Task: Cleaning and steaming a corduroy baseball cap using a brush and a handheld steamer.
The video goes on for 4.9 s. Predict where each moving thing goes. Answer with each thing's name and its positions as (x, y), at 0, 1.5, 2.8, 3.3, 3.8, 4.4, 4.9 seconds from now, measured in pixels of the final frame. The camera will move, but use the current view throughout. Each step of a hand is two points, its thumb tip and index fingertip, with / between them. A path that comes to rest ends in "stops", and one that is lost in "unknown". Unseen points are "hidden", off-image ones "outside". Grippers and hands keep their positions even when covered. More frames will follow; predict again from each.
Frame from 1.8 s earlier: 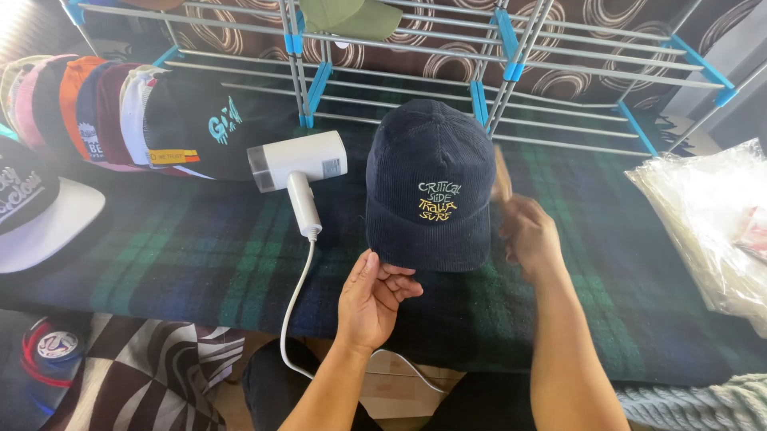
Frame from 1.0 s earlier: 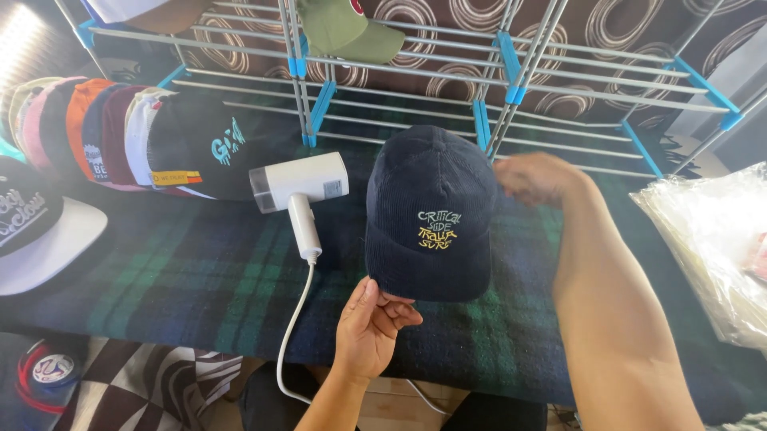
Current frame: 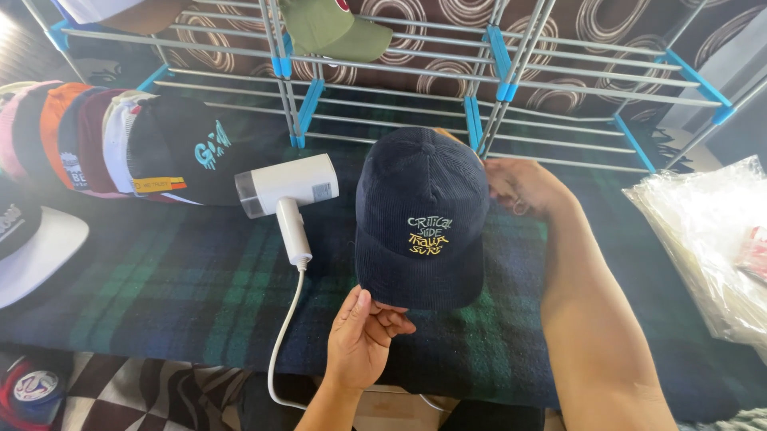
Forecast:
wooden bristle brush: (453, 138) (458, 123) (495, 92) (366, 97) (434, 125) (372, 102) (362, 144)
left hand: (364, 294)/(382, 311) (362, 296)/(381, 313) (331, 299)/(341, 304) (395, 141)/(378, 110) (416, 151)/(406, 142) (350, 115)/(356, 114) (351, 169)/(351, 170)
right hand: (499, 174)/(473, 170) (499, 138)/(488, 129) (544, 126)/(524, 110) (392, 222)/(390, 183) (492, 191)/(489, 191) (492, 195)/(485, 195) (491, 194)/(483, 195)

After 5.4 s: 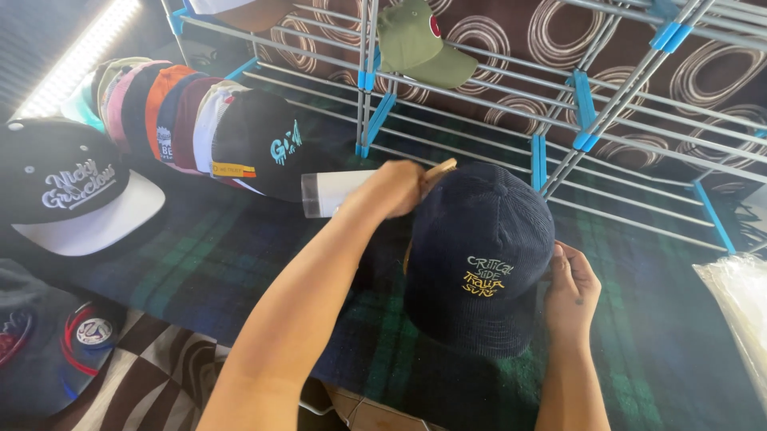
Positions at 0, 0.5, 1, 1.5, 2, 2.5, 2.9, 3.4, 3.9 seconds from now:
wooden bristle brush: (436, 172) (444, 152) (402, 201) (452, 201) (421, 188) (422, 179) (486, 178) (447, 171) (518, 171)
left hand: (419, 192)/(415, 200) (420, 174)/(422, 162) (390, 241)/(380, 203) (412, 238)/(428, 202) (399, 200)/(403, 199) (394, 212)/(399, 200) (440, 183)/(460, 176) (424, 183)/(426, 186) (483, 145)/(500, 170)
right hand: (555, 247)/(545, 243) (553, 249)/(542, 247) (554, 250)/(543, 248) (552, 252)/(543, 249) (550, 250)/(539, 247) (551, 251)/(538, 248) (550, 249)/(536, 249) (551, 250)/(536, 249) (550, 249)/(533, 254)

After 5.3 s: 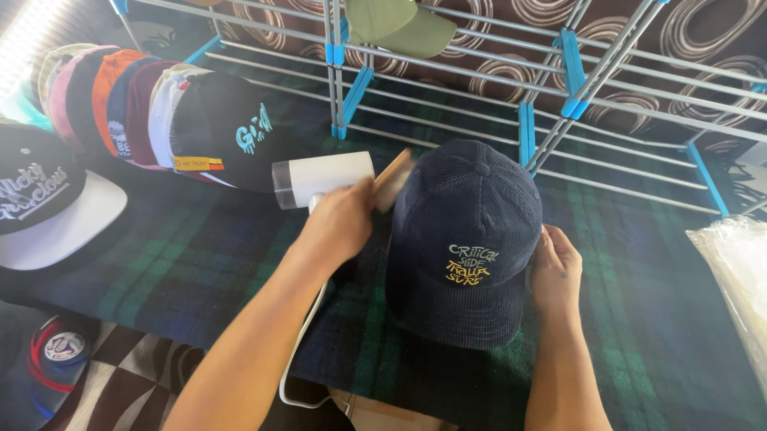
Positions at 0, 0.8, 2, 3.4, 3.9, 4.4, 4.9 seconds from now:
wooden bristle brush: (389, 181) (368, 263) (573, 367) (518, 392) (542, 324) (507, 323) (476, 368)
left hand: (366, 203)/(368, 194) (329, 298)/(341, 267) (517, 425)/(517, 407) (404, 324)/(400, 331) (404, 324)/(401, 329) stops
right hand: (538, 229)/(520, 230) (547, 224)/(526, 248) (529, 401)/(514, 379) (572, 425)/(565, 386) (582, 383)/(581, 355) (553, 365)/(545, 337) (533, 389)/(518, 350)

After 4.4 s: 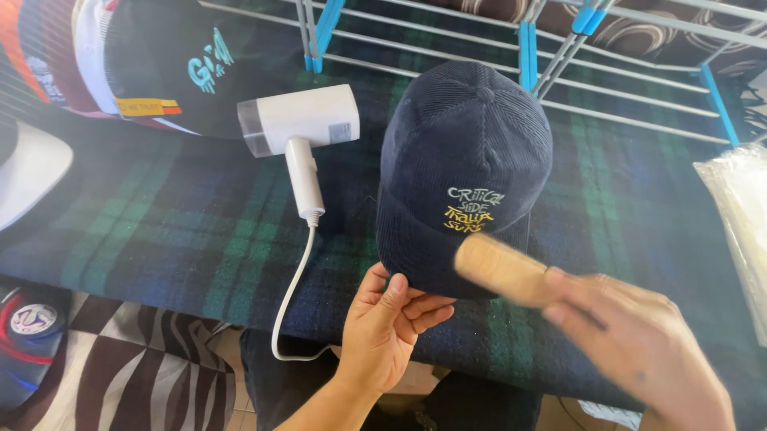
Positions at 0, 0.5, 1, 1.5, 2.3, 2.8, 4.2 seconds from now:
wooden bristle brush: (511, 273) (479, 322) (502, 244) (459, 301) (436, 266) (455, 200) (460, 167)
left hand: (398, 280)/(395, 281) (399, 280)/(399, 280) (396, 282)/(405, 285) (394, 282)/(403, 280) (395, 289)/(406, 269) (395, 272)/(406, 269) (395, 272)/(400, 280)
right hand: (560, 314)/(553, 285) (540, 341)/(524, 302) (547, 299)/(537, 264) (519, 327)/(495, 282) (497, 303)/(478, 270) (514, 227)/(518, 227) (518, 215)/(501, 193)

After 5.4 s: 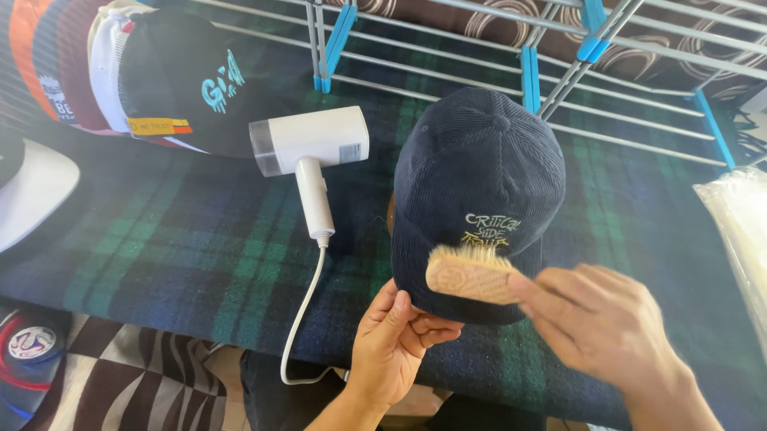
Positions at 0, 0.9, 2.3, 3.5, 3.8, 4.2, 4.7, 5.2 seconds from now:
wooden bristle brush: (479, 275) (599, 193) (541, 231) (567, 177) (571, 202) (577, 233) (559, 170) (541, 106)
left hand: (404, 297)/(412, 301) (398, 294)/(419, 284) (400, 294)/(422, 283) (399, 295)/(421, 285) (398, 292)/(418, 287) (398, 295)/(420, 282) (397, 294)/(418, 282) (399, 294)/(420, 275)
right hand: (546, 288)/(540, 294) (622, 237)/(625, 201) (552, 289)/(577, 260) (591, 232)/(597, 205) (573, 208)/(546, 182) (567, 288)/(585, 257) (556, 215)/(532, 195) (589, 139)/(576, 112)

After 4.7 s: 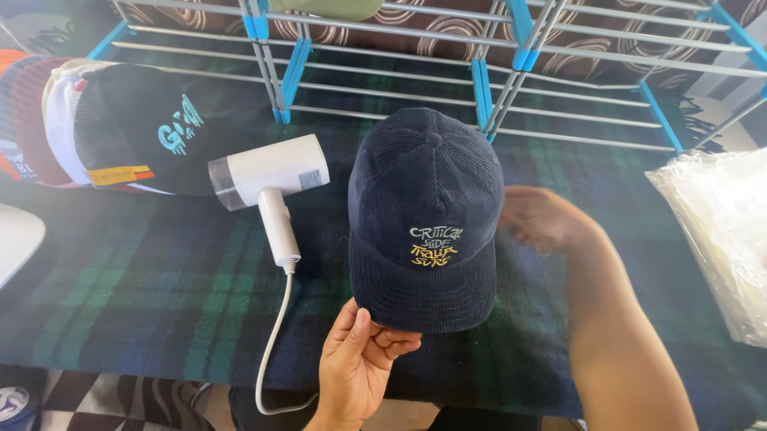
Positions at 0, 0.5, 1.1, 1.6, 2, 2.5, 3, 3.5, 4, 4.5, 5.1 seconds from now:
wooden bristle brush: (498, 177) (473, 119) (523, 174) (521, 194) (520, 211) (484, 151) (505, 166) (365, 150) (345, 116) (349, 122) (366, 67)
left hand: (362, 312)/(381, 298) (363, 312)/(382, 291) (360, 315)/(379, 290) (360, 310)/(378, 286) (360, 313)/(376, 289) (361, 315)/(379, 291) (350, 322)/(359, 317) (416, 220)/(395, 179) (362, 126)/(350, 136) (363, 132)/(359, 151) (350, 112)/(339, 90)
right hand: (510, 217)/(487, 201) (519, 146)/(507, 121) (565, 205)/(559, 187) (511, 196)/(474, 177) (532, 261)/(535, 229) (531, 194)/(522, 169) (527, 182)/(512, 172) (423, 255)/(420, 226) (515, 162)/(490, 169) (509, 171)/(492, 166) (540, 161)/(510, 149)

